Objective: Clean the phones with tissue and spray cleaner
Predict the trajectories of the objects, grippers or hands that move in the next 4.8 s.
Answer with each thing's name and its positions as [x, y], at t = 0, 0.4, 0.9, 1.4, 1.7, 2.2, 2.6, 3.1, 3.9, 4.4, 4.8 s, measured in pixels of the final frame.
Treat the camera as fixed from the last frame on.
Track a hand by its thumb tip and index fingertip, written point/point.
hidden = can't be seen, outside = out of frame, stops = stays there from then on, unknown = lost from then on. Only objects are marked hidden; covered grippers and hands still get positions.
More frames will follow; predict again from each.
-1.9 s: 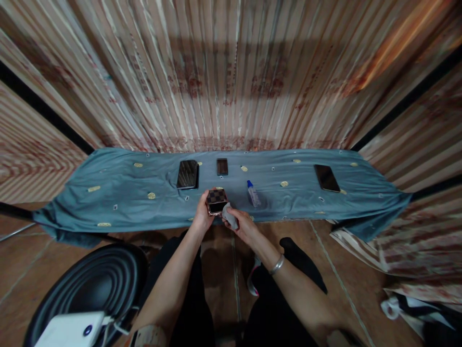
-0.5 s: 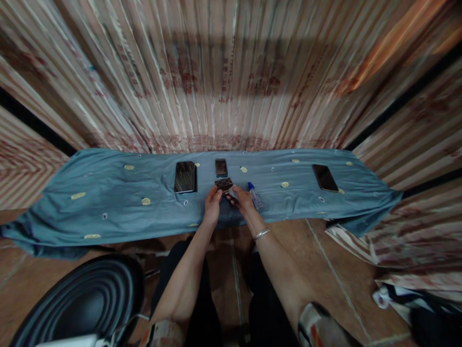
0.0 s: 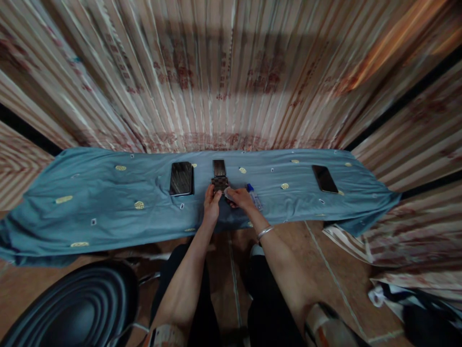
white tissue: [227, 193] [227, 193] [226, 190] [229, 192] [224, 193] [215, 200] [209, 205] [204, 204] [213, 220] stops
small spray bottle with blue cap: [255, 198] [255, 198] [255, 198] [255, 198] [255, 198] [255, 198] [255, 195] [245, 201] [226, 212] stops
left hand: [221, 190]/[217, 184] [223, 190]/[217, 182] [224, 190]/[218, 181] [221, 191]/[219, 186] [220, 195]/[219, 195] [210, 199]/[207, 200] [211, 207]/[207, 201] [206, 212]/[202, 197] [214, 223]/[209, 206] [211, 227]/[209, 205] [216, 228]/[215, 221]
right hand: [226, 191]/[228, 198] [225, 191]/[227, 199] [226, 189]/[230, 198] [231, 186]/[225, 196] [225, 189]/[224, 199] [223, 194]/[219, 191] [250, 192]/[254, 190] unknown

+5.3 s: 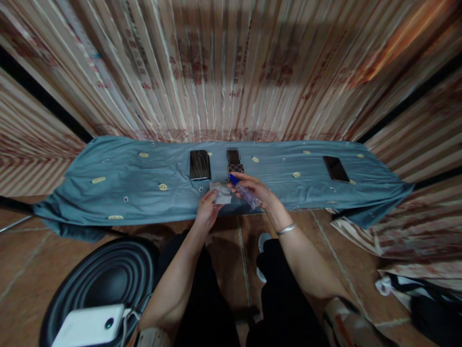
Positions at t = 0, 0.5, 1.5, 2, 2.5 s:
small spray bottle with blue cap: [245, 192] [234, 203] [232, 198] [244, 192] hidden
left hand: [220, 189]/[219, 188] [224, 201]/[223, 187] stops
right hand: [238, 186]/[230, 176] [226, 201]/[218, 188] [227, 199]/[220, 192] [237, 190]/[232, 179] [260, 178]/[264, 164]

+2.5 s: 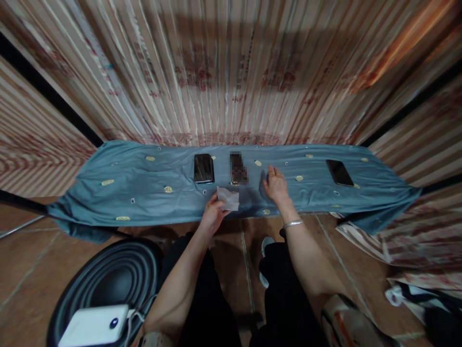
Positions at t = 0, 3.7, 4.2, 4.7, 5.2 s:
white tissue: [228, 199] [250, 165] [226, 171] [218, 173] [225, 169]
black smartphone: [203, 168] [237, 183] [231, 190] [225, 183] hidden
left hand: [226, 204]/[225, 191] [226, 182]/[232, 179] [222, 183]/[227, 181] [216, 183]/[224, 179] unknown
right hand: [263, 181]/[266, 168] [250, 165]/[246, 166] [224, 182]/[226, 166] [219, 188]/[218, 172] [224, 183]/[222, 167]

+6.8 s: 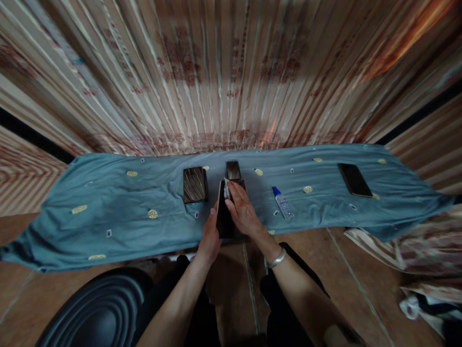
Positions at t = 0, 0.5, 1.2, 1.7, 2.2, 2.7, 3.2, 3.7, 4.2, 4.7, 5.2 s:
white tissue: [227, 189] [226, 190] [223, 193] [228, 188] [222, 189] [217, 199] [213, 205] [210, 207] [210, 205] [222, 193] [232, 187]
black smartphone: [224, 209] [219, 206] [217, 204] [226, 211] [226, 217] [225, 209] [224, 200] [220, 199] [221, 199] [226, 218] hidden
left hand: [215, 206]/[225, 198] [206, 203]/[217, 194] [202, 201]/[215, 193] [217, 205]/[230, 197] [216, 205]/[229, 199] [212, 205]/[225, 198] [208, 204]/[225, 201] [202, 204]/[218, 205] [202, 203]/[220, 199] [217, 205]/[229, 200] unknown
right hand: [227, 201]/[226, 182] [224, 205]/[225, 187] [221, 209]/[221, 191] [226, 201]/[227, 181] [224, 205]/[219, 190] [220, 212]/[213, 200] [215, 219]/[209, 207] [210, 227]/[204, 216] [213, 226]/[208, 207] [223, 209]/[220, 193] [233, 198]/[232, 180]

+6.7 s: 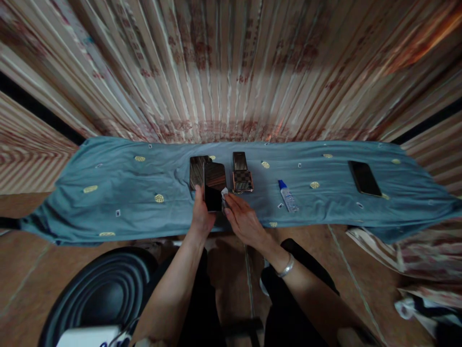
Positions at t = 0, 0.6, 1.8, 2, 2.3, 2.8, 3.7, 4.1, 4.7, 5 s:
white tissue: [224, 196] [224, 200] [230, 188] [236, 184] [240, 181] [243, 182] [232, 188] [227, 194] [222, 201] [221, 202]
black smartphone: [214, 186] [218, 188] [232, 203] [237, 205] [240, 204] [238, 200] [228, 193] [223, 189] [218, 186] [219, 186]
left hand: [198, 182]/[214, 177] [202, 185]/[217, 179] [223, 192]/[236, 187] [229, 193]/[240, 187] [232, 193]/[242, 187] [227, 191]/[239, 186] [215, 187]/[228, 180] [209, 184]/[223, 181] [202, 183]/[219, 180] [200, 185]/[218, 181]
right hand: [227, 210]/[221, 194] [230, 207]/[218, 200] [236, 197]/[226, 186] [240, 193]/[232, 181] [243, 189]/[237, 176] [247, 189]/[240, 175] [237, 199]/[228, 185] [233, 206]/[222, 192] [229, 214]/[217, 201] [228, 214]/[218, 205]

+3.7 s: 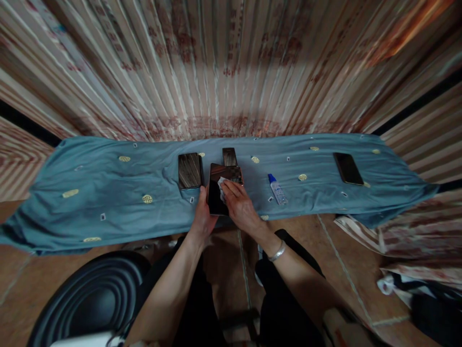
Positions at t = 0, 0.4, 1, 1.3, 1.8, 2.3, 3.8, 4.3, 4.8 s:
white tissue: [222, 185] [216, 191] [212, 198] [211, 199] [205, 203] [206, 196] [226, 173] [219, 176] [223, 168]
black smartphone: [218, 190] [213, 186] [208, 184] [208, 184] [212, 187] [215, 187] [227, 197] [223, 197] [223, 190]
left hand: [204, 184]/[217, 177] [198, 182]/[212, 178] [191, 182]/[208, 177] [189, 183]/[207, 179] [192, 183]/[213, 179] [195, 183]/[215, 181] [220, 191]/[228, 183] [217, 190]/[223, 184] [219, 187]/[226, 181]
right hand: [227, 196]/[217, 182] [223, 202]/[212, 189] [219, 210]/[207, 198] [218, 211]/[208, 203] [212, 216]/[202, 208] [213, 211]/[202, 199] [233, 188]/[222, 172] [227, 191]/[215, 175] [232, 178]/[222, 162]

